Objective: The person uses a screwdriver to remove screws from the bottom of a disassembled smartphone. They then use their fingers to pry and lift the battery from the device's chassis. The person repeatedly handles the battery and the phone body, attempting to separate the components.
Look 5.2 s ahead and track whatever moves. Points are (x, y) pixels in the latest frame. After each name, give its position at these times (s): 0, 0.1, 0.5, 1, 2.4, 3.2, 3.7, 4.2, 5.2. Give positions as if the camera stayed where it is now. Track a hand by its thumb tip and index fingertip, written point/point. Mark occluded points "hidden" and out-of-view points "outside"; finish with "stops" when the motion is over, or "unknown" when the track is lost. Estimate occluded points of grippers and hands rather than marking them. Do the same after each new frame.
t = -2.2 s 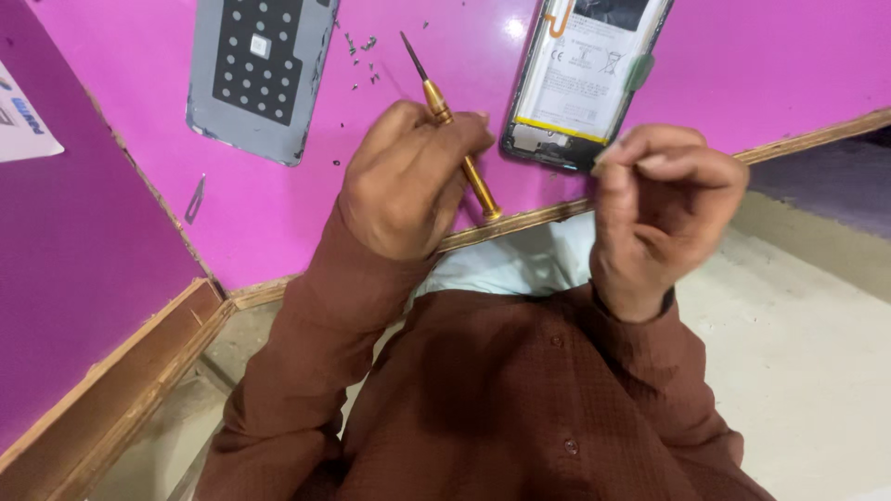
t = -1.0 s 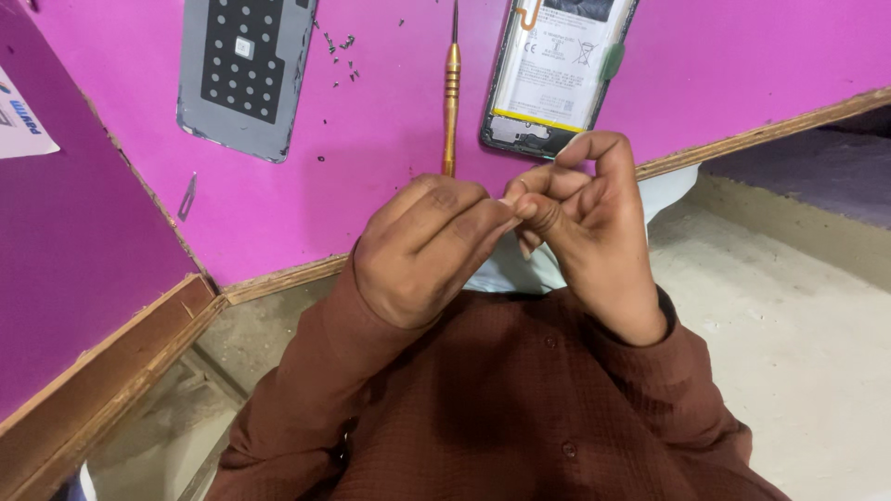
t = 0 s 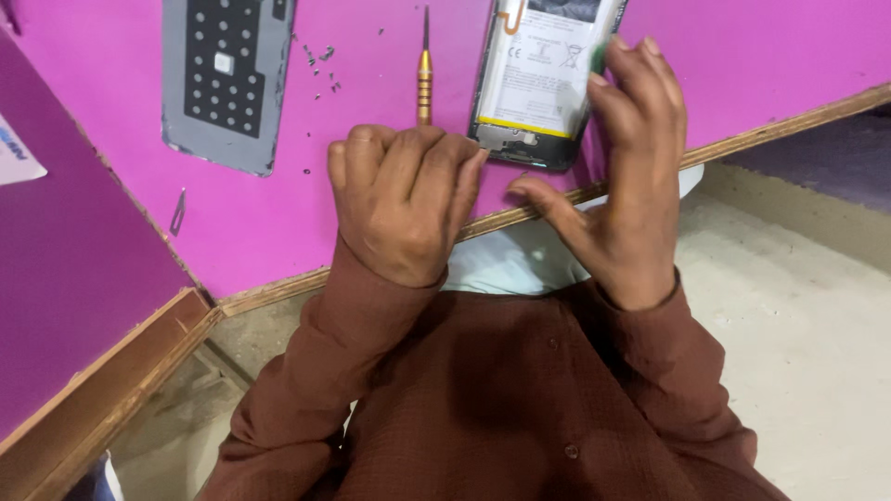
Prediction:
left hand: (475, 159)/(461, 145) (474, 154)/(459, 142) (469, 153)/(456, 143) (469, 158)/(457, 137) (469, 162)/(458, 135) (459, 171)/(469, 136) (453, 159)/(471, 125) (454, 156)/(469, 125) (476, 153)/(468, 127)
right hand: (506, 186)/(592, 89) (500, 195)/(574, 90) (500, 196)/(560, 100) stops

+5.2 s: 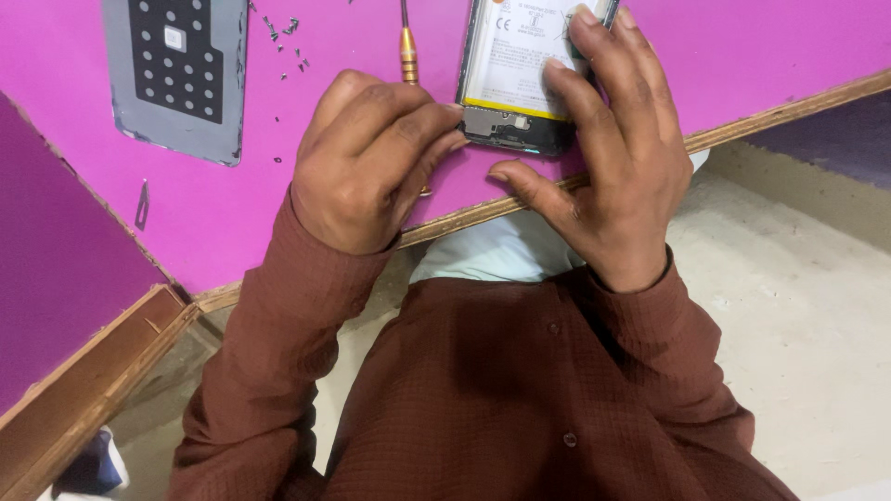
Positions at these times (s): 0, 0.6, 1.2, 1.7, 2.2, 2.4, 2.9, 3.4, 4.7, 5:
gold precision screwdriver: (411, 77) (411, 77) (411, 77) (425, 101) (412, 110) (413, 119) (372, 208) (382, 201) (217, 190) (402, 142)
opened smartphone with exposed battery: (536, 42) (540, 44) (543, 70) (543, 82) (541, 94) (540, 91) (493, 89) (499, 84) (522, 86) (519, 87)
left hand: (460, 134)/(450, 106) (468, 120)/(454, 106) (464, 120)/(456, 112) (404, 133)/(437, 92) (423, 119)/(415, 98) (402, 122)/(398, 113) (407, 181)/(381, 179) (421, 174)/(391, 177) (250, 151)/(228, 135) (411, 165)/(393, 100)
right hand: (484, 173)/(554, 74) (491, 171)/(512, 111) (483, 158)/(505, 120) (486, 158)/(490, 134) (493, 154)/(482, 140) (493, 155)/(485, 136) (472, 151)/(476, 133) (478, 146)/(484, 126) (486, 151)/(518, 113) (480, 188)/(509, 131)

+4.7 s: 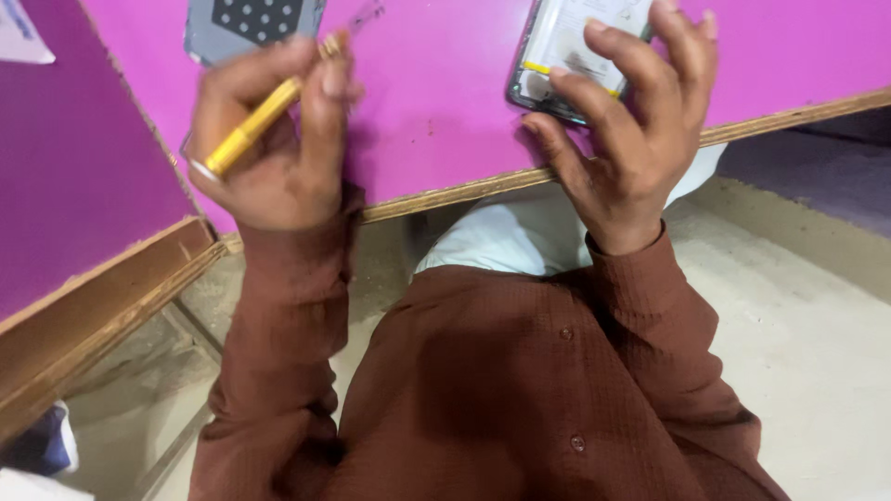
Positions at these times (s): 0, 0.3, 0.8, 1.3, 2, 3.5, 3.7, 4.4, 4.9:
gold precision screwdriver: (295, 88) (483, 59) (523, 67) (614, 27) (728, 6) (614, 6) (618, 7) (623, 12) (626, 15)
left hand: (322, 66)/(305, 46) (471, 101)/(468, 31) (494, 108)/(518, 40) (511, 119)/(554, 51) outside (492, 70)/(504, 15) (488, 82)/(456, 3) (483, 92)/(524, 35) (502, 101)/(546, 47)
right hand: (524, 117)/(560, 80) (515, 152)/(552, 94) (471, 187)/(501, 152) (575, 156)/(598, 128) (675, 27)/(703, 22) (614, 58)/(625, 47) (614, 59)/(628, 46) (621, 57)/(634, 42) (622, 59)/(635, 42)

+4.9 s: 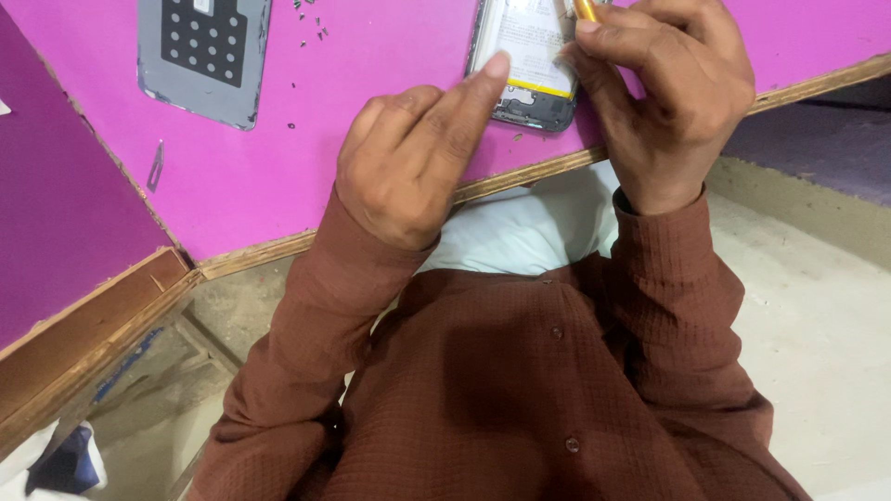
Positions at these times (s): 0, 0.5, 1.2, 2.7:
left hand: (455, 109)/(484, 55) (453, 104)/(479, 49) (440, 110)/(468, 51) (272, 50)/(260, 38)

